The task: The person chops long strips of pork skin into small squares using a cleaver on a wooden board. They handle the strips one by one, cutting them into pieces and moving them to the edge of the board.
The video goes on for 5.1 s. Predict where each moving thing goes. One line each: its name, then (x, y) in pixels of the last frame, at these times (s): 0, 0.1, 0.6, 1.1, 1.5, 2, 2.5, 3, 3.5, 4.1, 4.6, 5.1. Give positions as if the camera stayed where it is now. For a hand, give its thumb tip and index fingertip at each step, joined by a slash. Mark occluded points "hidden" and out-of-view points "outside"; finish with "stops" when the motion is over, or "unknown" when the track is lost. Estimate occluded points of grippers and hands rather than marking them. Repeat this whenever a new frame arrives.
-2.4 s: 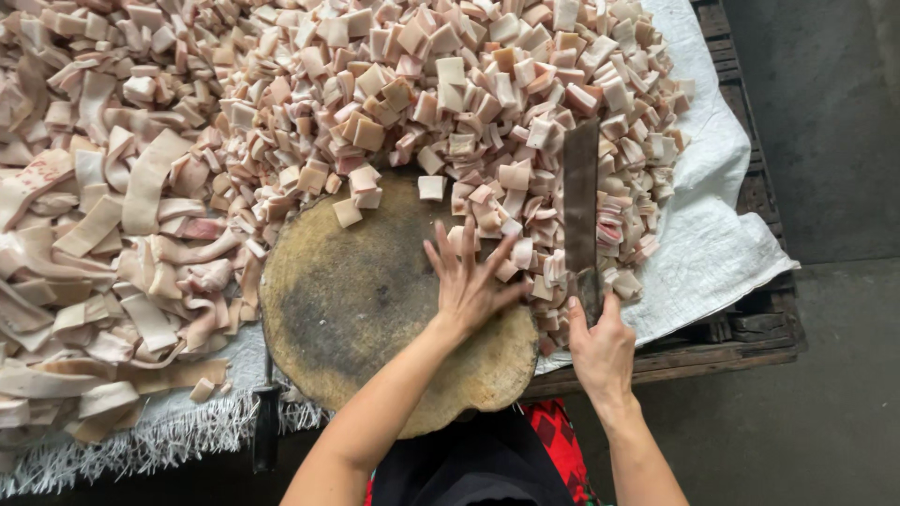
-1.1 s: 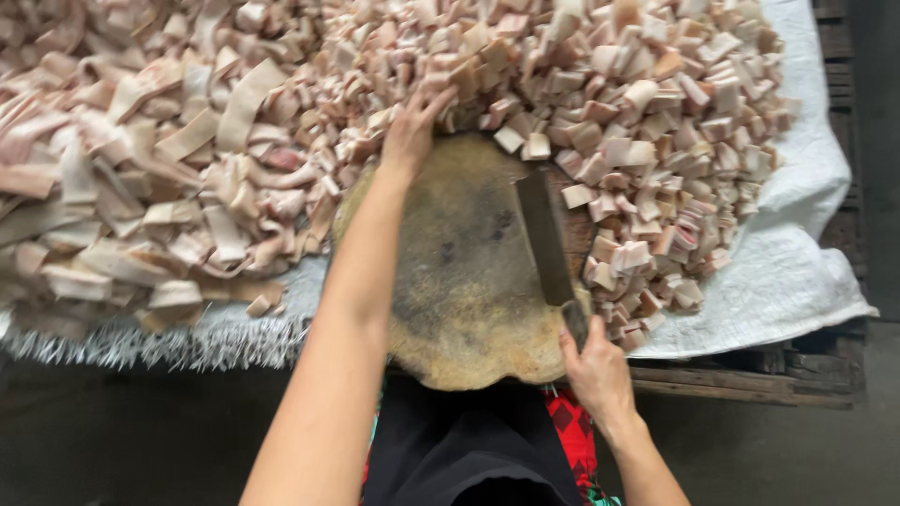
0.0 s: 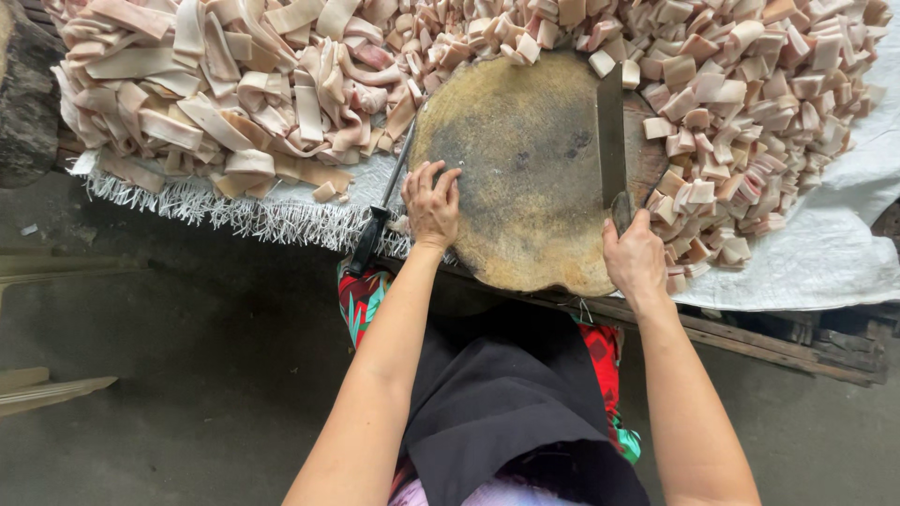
cleaver: (612, 148) (614, 144) (628, 148) (626, 157) (547, 121) (588, 151) (593, 135) (624, 170) (627, 169) (647, 211) (655, 119) (694, 104)
pork skin strip with pink and yellow marks: hidden hidden hidden hidden hidden hidden outside (488, 149) (480, 129) (571, 199) (577, 191) (569, 194)
curved pointed pork skin strip: hidden hidden hidden hidden hidden hidden hidden (495, 96) (482, 110) stops
left hand: (454, 182)/(457, 171) (455, 181)/(457, 169) (459, 177)/(459, 166) (461, 186)/(464, 171) (362, 88)/(338, 64) (363, 67)/(326, 36) (370, 19)/outside (473, 133)/(468, 76) (486, 162)/(473, 133) (529, 224)/(562, 202) (552, 197)/(543, 186) (547, 193)/(542, 190)
right hand: (608, 221)/(634, 223) (608, 218)/(635, 218) (622, 225)/(647, 226) (625, 226)/(642, 226) (563, 200)/(578, 199) (586, 221)/(605, 226) (590, 207)/(613, 206) (618, 250)/(644, 253) (619, 248)/(643, 249) (644, 291)/(659, 289) (640, 235)/(660, 228) (665, 219)/(677, 225)

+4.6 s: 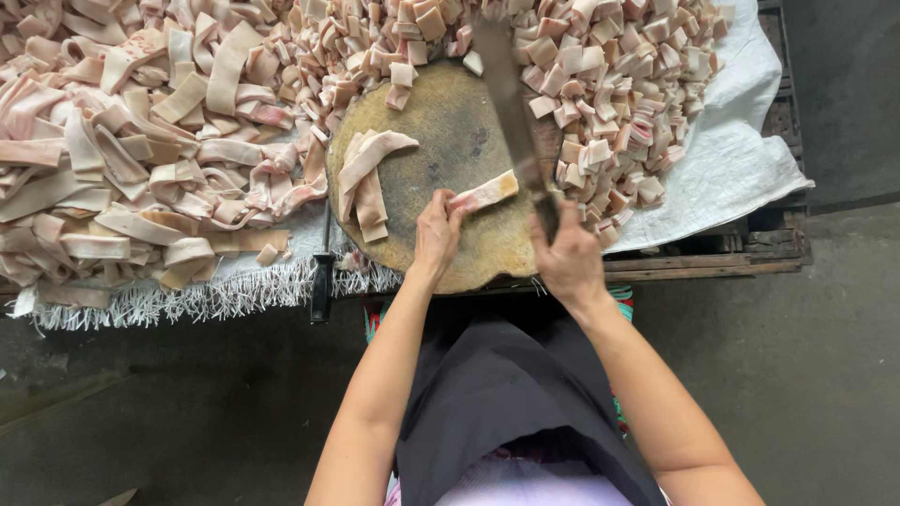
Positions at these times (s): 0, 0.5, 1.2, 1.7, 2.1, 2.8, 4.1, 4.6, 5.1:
cleaver: (512, 119) (535, 99) (481, 141) (498, 112) (487, 160) (533, 194) (512, 124) (499, 163) (476, 185)
pork skin strip with pink and yellow marks: (482, 194) (478, 198) (477, 196) (475, 198) (465, 204) hidden hidden hidden hidden
curved pointed pork skin strip: (373, 152) (373, 152) (373, 152) (373, 152) (373, 152) (372, 144) (466, 203) (455, 211) (457, 210)
left hand: (462, 206)/(452, 199) (458, 204)/(453, 202) (464, 202)/(460, 197) (456, 197)/(453, 186) (452, 199)/(449, 188) (375, 147)/(369, 149) (441, 216)/(439, 215) (435, 214)/(433, 213) (444, 211)/(438, 209)
right hand: (535, 223)/(552, 210) (547, 204)/(563, 204) (506, 225)/(530, 207) (519, 228)/(538, 220) (514, 234)/(528, 234) (557, 261)/(574, 252) (537, 233)/(552, 221) (528, 239)/(545, 234) (511, 253)/(527, 249)

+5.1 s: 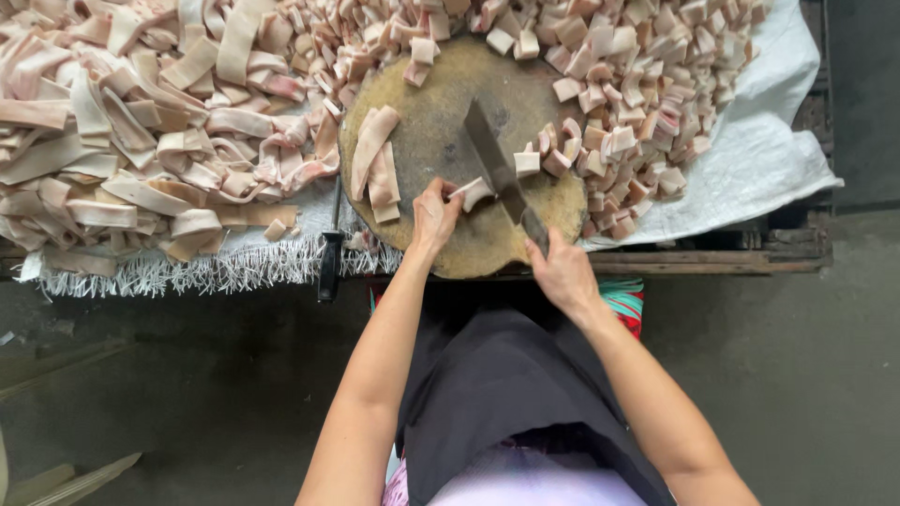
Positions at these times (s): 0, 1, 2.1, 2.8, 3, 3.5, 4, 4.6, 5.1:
cleaver: (496, 169) (485, 168) (542, 143) (538, 80) (489, 157) (494, 114) (509, 88) (486, 150) (528, 171)
long pork skin strip: (371, 145) (371, 135) (474, 174) (468, 177) (470, 180) (477, 180) (471, 185) hidden hidden
tapered pork skin strip: hidden hidden (369, 155) (369, 155) (369, 155) (369, 155) (369, 155) (364, 142) (337, 140)
left hand: (458, 194)/(453, 191) (367, 163)/(353, 146) (438, 185)/(435, 180) (439, 187)/(436, 181) (442, 189)/(438, 184) (455, 186)/(450, 182) (455, 186)/(453, 182) (385, 175)/(365, 159) (342, 147)/(344, 141)
right hand: (529, 242)/(545, 238) (533, 266)/(547, 257) (563, 231)/(578, 219) (555, 210)/(571, 206) (516, 231)/(538, 225) (521, 226)/(541, 218) (531, 225)/(550, 223) (526, 250)/(540, 245) (555, 245)/(570, 236)

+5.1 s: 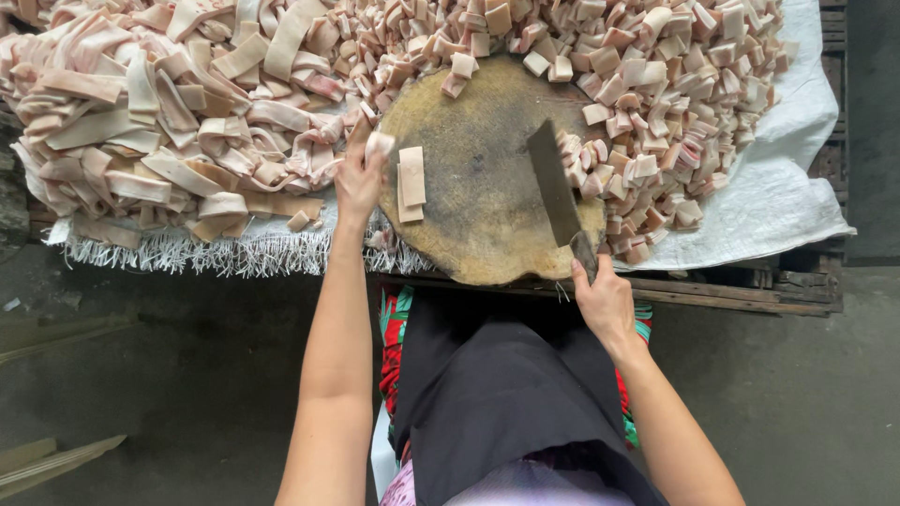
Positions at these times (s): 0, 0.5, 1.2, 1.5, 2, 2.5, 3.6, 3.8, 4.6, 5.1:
cleaver: (555, 190) (554, 189) (542, 157) (513, 136) (543, 106) (527, 110) (536, 199) (556, 186) (500, 180) (487, 180)
tapered pork skin strip: (377, 146) (497, 186) (484, 196) (493, 190) (495, 190) (493, 199) hidden hidden hidden hidden
flat rectangular pork skin strip: (412, 176) (412, 176) (412, 176) (412, 176) (412, 176) (412, 176) (410, 165) (433, 165) (479, 186) (487, 189)
left hand: (382, 153)/(383, 148) (471, 197)/(465, 187) (456, 201)/(451, 196) (461, 202)/(457, 197) (469, 201)/(465, 195) (477, 203)/(474, 197) (409, 180)/(400, 176) (433, 174)/(437, 177) (457, 193)/(456, 184) (468, 194)/(464, 190)
right hand: (576, 262)/(590, 255) (573, 263)/(583, 260) (565, 235)/(580, 232) (537, 237)/(556, 227) (550, 230)/(572, 223) (553, 235)/(570, 221) (565, 266)/(581, 260) (574, 259)/(587, 264) (530, 251)/(545, 245) (513, 251)/(536, 247)

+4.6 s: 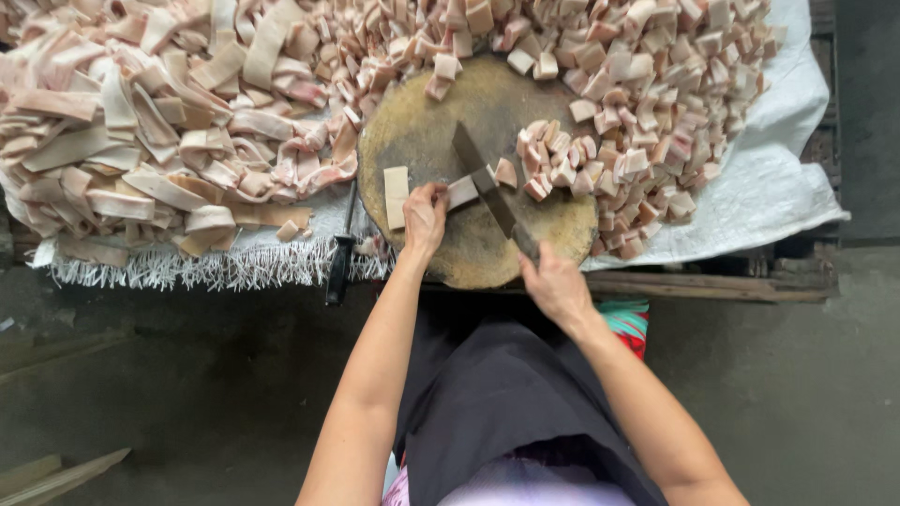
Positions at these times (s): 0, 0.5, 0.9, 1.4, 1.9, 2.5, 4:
cleaver: (485, 183) (473, 183) (496, 177) (531, 199) (522, 181) (496, 162) (499, 159)
flat rectangular pork skin strip: (397, 195) (397, 195) (388, 202) (387, 202) (469, 207) (470, 191) (463, 201)
left hand: (443, 197)/(442, 188) (455, 197)/(450, 193) (415, 207)/(393, 186) (396, 199)/(393, 194) (451, 205)/(447, 199) stops
right hand: (519, 254)/(535, 248) (502, 255)/(525, 249) (533, 271)/(548, 264) (559, 269)/(577, 265) (554, 264)/(568, 261) (531, 245)/(546, 240) (531, 246)/(545, 242)

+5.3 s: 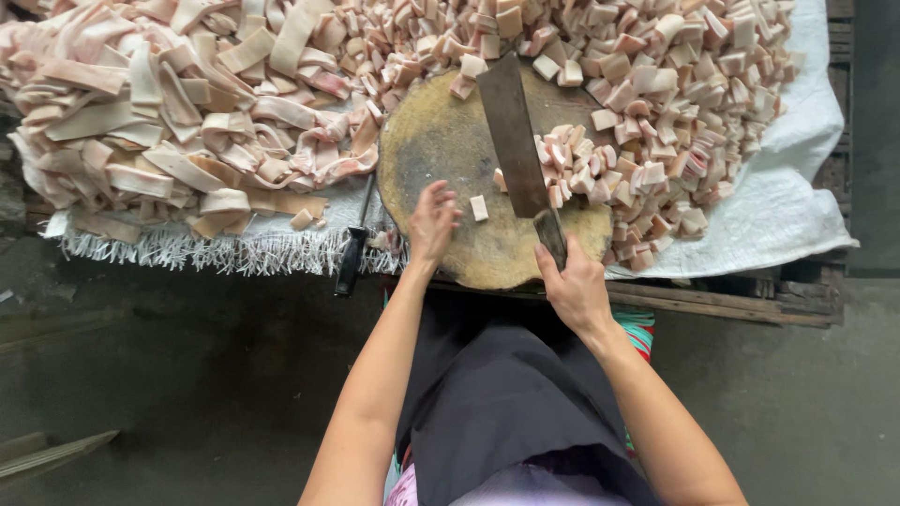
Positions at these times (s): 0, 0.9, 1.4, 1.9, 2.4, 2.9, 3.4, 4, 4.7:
cleaver: (515, 143) (534, 177) (534, 180) (513, 184) (471, 187) (440, 136) (535, 158) (521, 190) (424, 174)
long twisted pork skin strip: (342, 160) (310, 143) (418, 169) (435, 192) (436, 199) (434, 213) (408, 152) (464, 208) (452, 228)
pink-streaked pork skin piece: hidden hidden hidden hidden (488, 149) (488, 149) (511, 164) (500, 146) (500, 146)
left hand: (449, 203)/(444, 184) (319, 171)/(304, 174) (438, 142)/(432, 127) (442, 213)/(428, 183) (443, 215)/(433, 197) (437, 222)/(429, 205) (403, 137)/(406, 116) (449, 222)/(430, 212) (437, 235)/(438, 237)
right hand: (540, 247)/(551, 246) (552, 252)/(573, 250) (552, 251)/(571, 248) (536, 270)/(551, 266) (499, 258)/(521, 252) (462, 209)/(483, 205) (558, 241)/(572, 237) (552, 274)/(564, 272) (464, 240)/(483, 228)

